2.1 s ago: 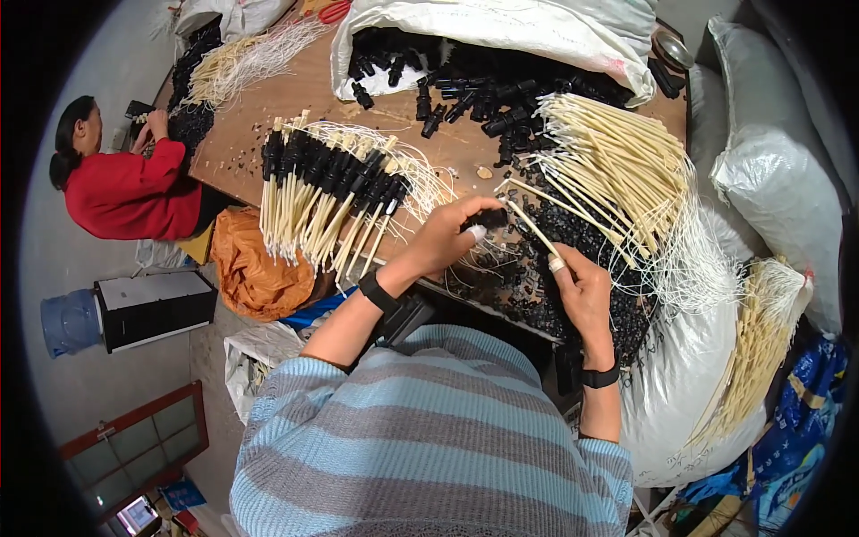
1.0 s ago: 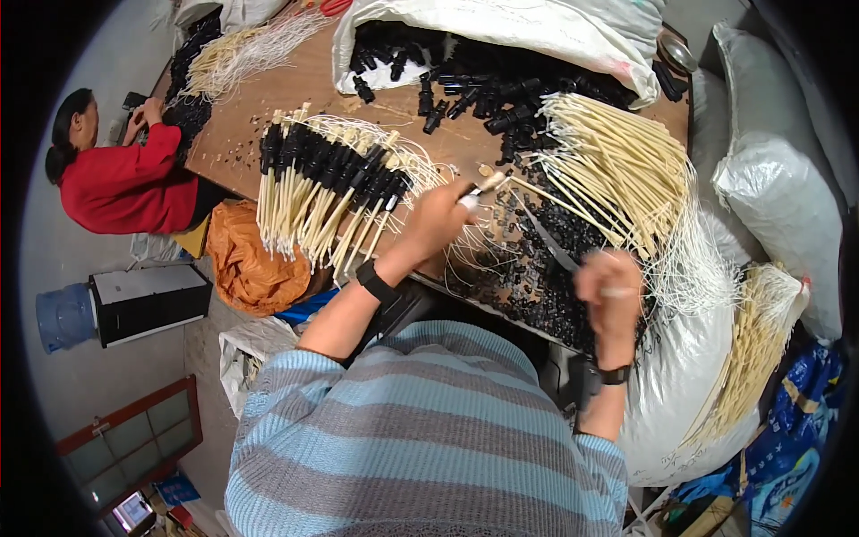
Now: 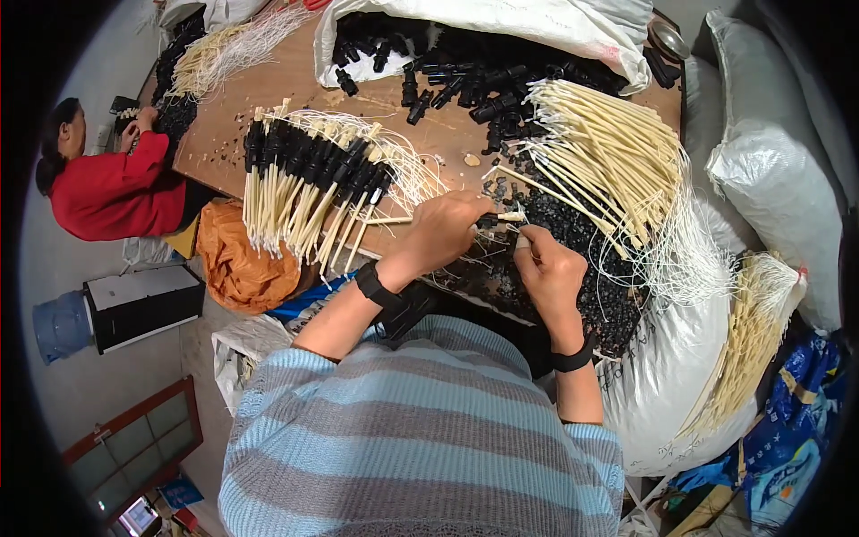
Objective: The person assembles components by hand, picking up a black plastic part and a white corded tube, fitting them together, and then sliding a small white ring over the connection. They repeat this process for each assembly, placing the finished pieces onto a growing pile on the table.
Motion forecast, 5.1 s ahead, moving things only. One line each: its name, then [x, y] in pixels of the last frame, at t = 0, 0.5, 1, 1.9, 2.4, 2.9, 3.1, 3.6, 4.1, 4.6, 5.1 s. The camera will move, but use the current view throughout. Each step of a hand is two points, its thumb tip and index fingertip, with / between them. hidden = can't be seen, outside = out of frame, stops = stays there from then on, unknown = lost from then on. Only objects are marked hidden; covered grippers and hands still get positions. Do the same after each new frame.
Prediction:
black plastic connector: [485, 220] [488, 240] hidden hidden [499, 225] [509, 235] [506, 237] [348, 152] hidden hidden hidden
cream tube with white cord: [443, 219] [436, 235] [465, 239] [482, 236] [456, 226] [441, 230] [423, 222] [314, 192] hidden hidden hidden
black plastic connector: hidden hidden hidden hidden hidden hidden hidden hidden [493, 140] [464, 161] [471, 180]
cream tube with white cord: [565, 201] [565, 201] [565, 201] [565, 201] [565, 201] [565, 201] [565, 201] [565, 201] [534, 185] [543, 195] [519, 231]
left hand: [467, 226]/[490, 209] [475, 248]/[505, 228] [486, 210]/[502, 198] [495, 198]/[521, 169] [505, 228]/[516, 213] [500, 245]/[518, 227] [492, 239]/[509, 225] [345, 166]/[339, 145] [487, 144]/[503, 129] [464, 166]/[479, 155] [484, 231]/[499, 214]
right hand: [522, 241]/[523, 233] [502, 248]/[501, 233] [520, 245]/[517, 237] [529, 237]/[527, 241] [519, 231]/[514, 226] [537, 244]/[532, 227] [517, 248]/[522, 238] [517, 210]/[524, 187] [580, 212]/[583, 204] [568, 238]/[569, 227] [555, 234]/[563, 210]

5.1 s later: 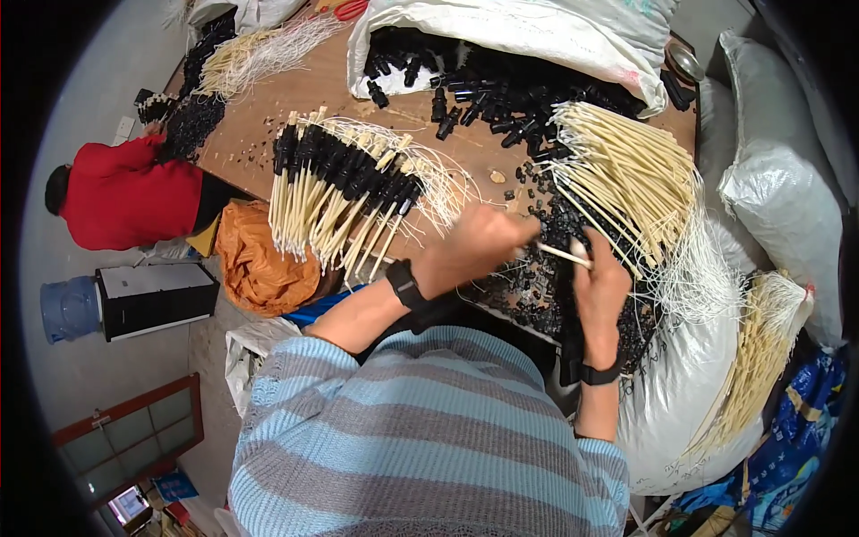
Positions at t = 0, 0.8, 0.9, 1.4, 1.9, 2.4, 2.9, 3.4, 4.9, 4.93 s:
black plastic connector: [495, 195] [505, 225] [508, 230] [509, 251] [506, 240] [518, 251] [507, 248] [513, 260] [526, 233] [526, 233]
cream tube with white cord: [540, 246] [463, 228] [465, 229] [458, 239] [454, 224] [447, 232] [446, 229] [477, 265] [466, 220] [465, 220]
left hand: [505, 245]/[520, 230] [487, 233]/[508, 215] [486, 234]/[510, 218] [505, 255]/[528, 233] [513, 243]/[516, 233] [504, 249]/[519, 232] [505, 253]/[520, 235] [501, 233]/[515, 224] [532, 234]/[541, 215] [531, 232]/[540, 212]
right hand: [574, 250]/[582, 227] [536, 251]/[537, 243] [537, 249]/[537, 240] [526, 252]/[524, 242] [526, 251]/[528, 236] [531, 257]/[533, 246] [528, 258]/[528, 242] [527, 264]/[526, 255] [542, 241]/[537, 243] [541, 241]/[535, 242]

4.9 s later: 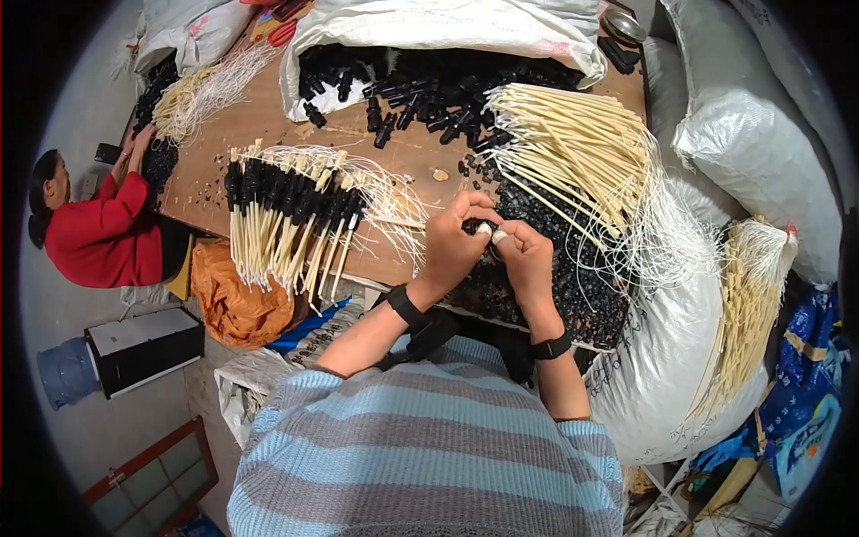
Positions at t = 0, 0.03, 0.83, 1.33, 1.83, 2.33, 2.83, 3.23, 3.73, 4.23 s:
black plastic connector: [478, 227] [478, 227] [494, 243] [470, 232] [326, 183] hidden hidden hidden hidden hidden
cream tube with white cord: [419, 224] [418, 224] [424, 241] [386, 244] [304, 221] hidden hidden hidden hidden hidden
black plastic connector: hidden hidden hidden hidden hidden [450, 153] [442, 176] [451, 201] [452, 221] [467, 222]
cream tube with white cord: [554, 208] [554, 208] [554, 208] [554, 208] [554, 208] [540, 205] [497, 200] [488, 213] [499, 245] [513, 228]
left hand: [484, 227]/[489, 207] [483, 226]/[488, 204] [479, 250]/[499, 229] [448, 235]/[461, 223] [332, 188]/[323, 155] [444, 171]/[445, 162] [431, 187]/[446, 167] [431, 205]/[452, 188] [452, 208]/[467, 213] [461, 222]/[485, 211]
right hand: [497, 233]/[493, 235] [496, 233]/[490, 235] [517, 244]/[511, 228] [474, 238]/[478, 224] [455, 243]/[457, 213] [566, 220]/[569, 216] [525, 230]/[522, 214] [522, 245]/[518, 226] [533, 256]/[537, 227] [591, 282]/[613, 222]

